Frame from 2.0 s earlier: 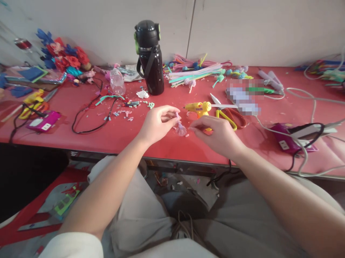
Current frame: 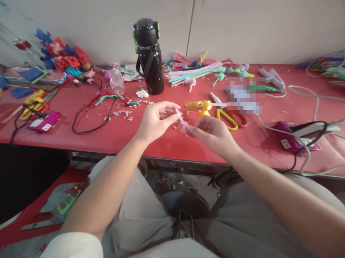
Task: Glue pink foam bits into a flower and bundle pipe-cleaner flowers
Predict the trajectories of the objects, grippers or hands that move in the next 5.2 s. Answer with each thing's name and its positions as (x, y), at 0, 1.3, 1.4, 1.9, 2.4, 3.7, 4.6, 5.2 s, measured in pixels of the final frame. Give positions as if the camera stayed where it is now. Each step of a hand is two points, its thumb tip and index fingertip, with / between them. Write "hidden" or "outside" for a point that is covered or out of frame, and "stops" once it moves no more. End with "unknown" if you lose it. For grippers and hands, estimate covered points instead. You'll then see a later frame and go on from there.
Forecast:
pink pipe-cleaner flower: (183, 125) (183, 127) (183, 127) (173, 122) (169, 119) (168, 119) (150, 107) (145, 107)
yellow hot glue gun: (202, 107) (202, 107) (202, 107) (202, 108) (202, 110) (196, 122) (204, 112) (208, 106)
left hand: (182, 116)/(179, 111) (184, 119)/(183, 115) (182, 118)/(182, 113) (172, 113)/(173, 106) (166, 111)/(168, 106) (165, 111)/(167, 107) (145, 100)/(145, 95) (138, 99)/(140, 94)
right hand: (187, 126)/(196, 130) (185, 128)/(196, 130) (187, 126)/(195, 129) (199, 122)/(213, 120) (194, 121)/(195, 121) (186, 130)/(189, 131) unknown

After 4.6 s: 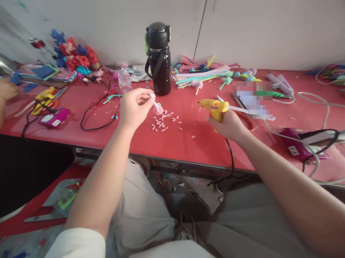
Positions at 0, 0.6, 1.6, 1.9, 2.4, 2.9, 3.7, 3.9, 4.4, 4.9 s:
pink pipe-cleaner flower: (158, 108) (154, 107) (171, 117) (182, 125) (184, 129) (184, 128) (186, 129) (187, 129) (188, 131) (188, 132)
small pink foam bit: hidden hidden hidden hidden (200, 128) (197, 129) (198, 126) (196, 125) (194, 129) (192, 132)
left hand: (153, 100)/(154, 95) (147, 99)/(149, 94) (167, 108)/(169, 103) (180, 116)/(182, 112) (184, 119)/(186, 116) (183, 119)/(186, 116) (186, 120)/(188, 116) (186, 120)/(189, 116) (188, 122)/(192, 117) (188, 123)/(191, 117)

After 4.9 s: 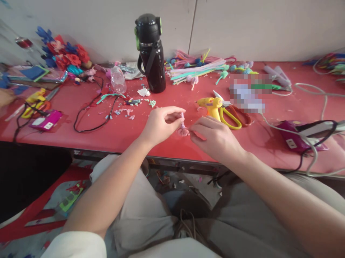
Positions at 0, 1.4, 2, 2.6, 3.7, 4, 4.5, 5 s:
pink pipe-cleaner flower: (183, 130) (185, 125) (185, 124) (185, 124) (179, 122) (172, 121) stops
yellow hot glue gun: (212, 104) (212, 104) (212, 104) (212, 104) (212, 105) (213, 103) (200, 121) (199, 124)
left hand: (183, 121)/(186, 114) (184, 116)/(185, 111) (185, 117)/(186, 111) (185, 118)/(186, 112) (177, 114)/(179, 107) (169, 113)/(174, 107) (164, 111)/(170, 107) (166, 111)/(171, 107)
right hand: (193, 130)/(191, 137) (184, 133)/(192, 133) (190, 132)/(188, 133) (192, 131)/(189, 135) (205, 119)/(219, 119) (204, 112)/(210, 116) (191, 130)/(196, 134) (191, 132)/(196, 135)

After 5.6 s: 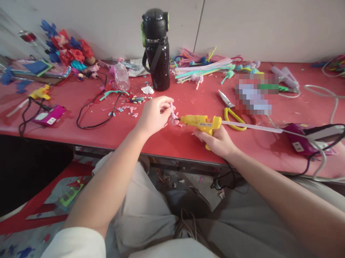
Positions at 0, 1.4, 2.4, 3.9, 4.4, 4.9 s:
pink pipe-cleaner flower: (174, 118) (154, 111) (175, 124) (186, 129) stops
yellow hot glue gun: (204, 123) (215, 103) stops
small pink foam bit: hidden hidden (196, 119) (193, 124) (191, 125) (189, 128)
left hand: (169, 109)/(174, 104) (152, 99)/(153, 92) (174, 112)/(177, 106) (186, 118)/(187, 113) stops
right hand: (195, 131)/(194, 130) (174, 119)/(172, 120) (198, 121)/(195, 120) (199, 123)/(197, 126) (197, 125)/(194, 128) (195, 128)/(191, 131)

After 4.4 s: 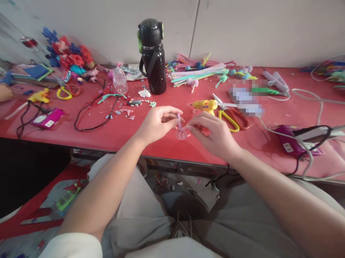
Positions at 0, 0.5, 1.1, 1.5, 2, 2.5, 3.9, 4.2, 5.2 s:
right hand: (190, 127)/(187, 131) (188, 130)/(185, 133) (188, 131)/(184, 134) (189, 131)/(182, 136) (194, 125)/(190, 129) (194, 129)/(186, 133) (181, 129)/(187, 126) (181, 129)/(187, 128) (182, 130)/(188, 130)

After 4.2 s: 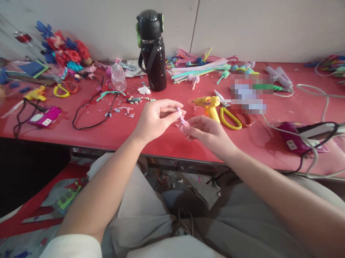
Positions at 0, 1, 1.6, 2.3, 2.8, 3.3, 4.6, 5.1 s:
pink pipe-cleaner flower: (184, 125) (185, 127) (174, 120) (164, 115) (166, 117) (167, 117) (158, 111) (155, 112)
yellow hot glue gun: (210, 103) (210, 103) (210, 103) (199, 113) (196, 116) (195, 116) (212, 104) (212, 104)
left hand: (184, 113)/(183, 108) (187, 117)/(186, 111) (176, 111)/(175, 101) (162, 106)/(165, 101) (164, 107)/(167, 102) (164, 107)/(166, 101) (157, 101)/(158, 94) (154, 99)/(154, 92)
right hand: (182, 127)/(188, 126) (184, 127)/(189, 128) (210, 119)/(225, 125) (191, 122)/(195, 128) (188, 125)/(194, 131) (186, 125)/(197, 132) (190, 126)/(187, 128) (170, 116)/(169, 116)

